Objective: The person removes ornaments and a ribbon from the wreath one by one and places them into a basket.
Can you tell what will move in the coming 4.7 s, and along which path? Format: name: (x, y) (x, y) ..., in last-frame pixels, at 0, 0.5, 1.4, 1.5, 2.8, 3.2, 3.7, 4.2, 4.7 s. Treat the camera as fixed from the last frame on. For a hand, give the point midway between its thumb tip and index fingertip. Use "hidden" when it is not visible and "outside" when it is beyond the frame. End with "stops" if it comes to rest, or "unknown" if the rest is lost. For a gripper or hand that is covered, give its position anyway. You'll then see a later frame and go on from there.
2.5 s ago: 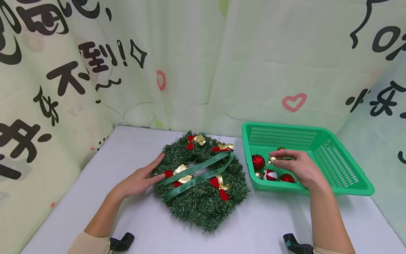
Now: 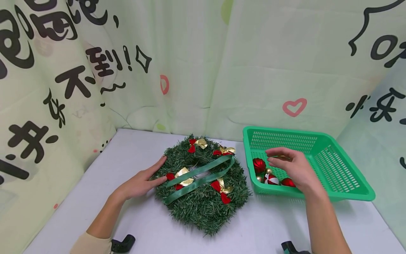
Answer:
right hand: (271, 154) (266, 153) (242, 150) (241, 150) (229, 158) stops

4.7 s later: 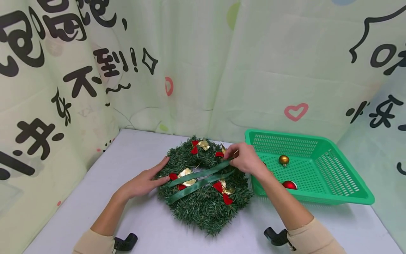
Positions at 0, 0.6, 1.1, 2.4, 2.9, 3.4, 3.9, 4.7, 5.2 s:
green satin ribbon: (206, 172) (207, 167) (211, 164) (226, 154) (233, 152) (242, 158) (254, 157) (271, 155) (271, 159)
right hand: (234, 161) (237, 155) (242, 147) (258, 128) (267, 123) (275, 126) (286, 127) (306, 134) (300, 142)

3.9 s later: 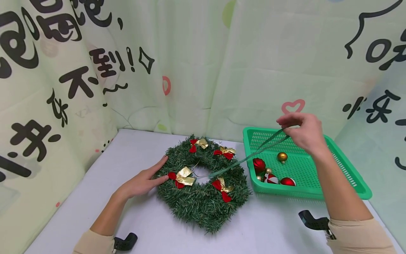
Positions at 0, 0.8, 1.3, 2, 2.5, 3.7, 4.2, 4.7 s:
green satin ribbon: (252, 155) (269, 152) (269, 157) (259, 162) (254, 164) (256, 172) (266, 169) (275, 163)
right hand: (284, 125) (303, 131) (297, 139) (272, 152) (262, 164) (266, 175) (276, 170) (285, 165)

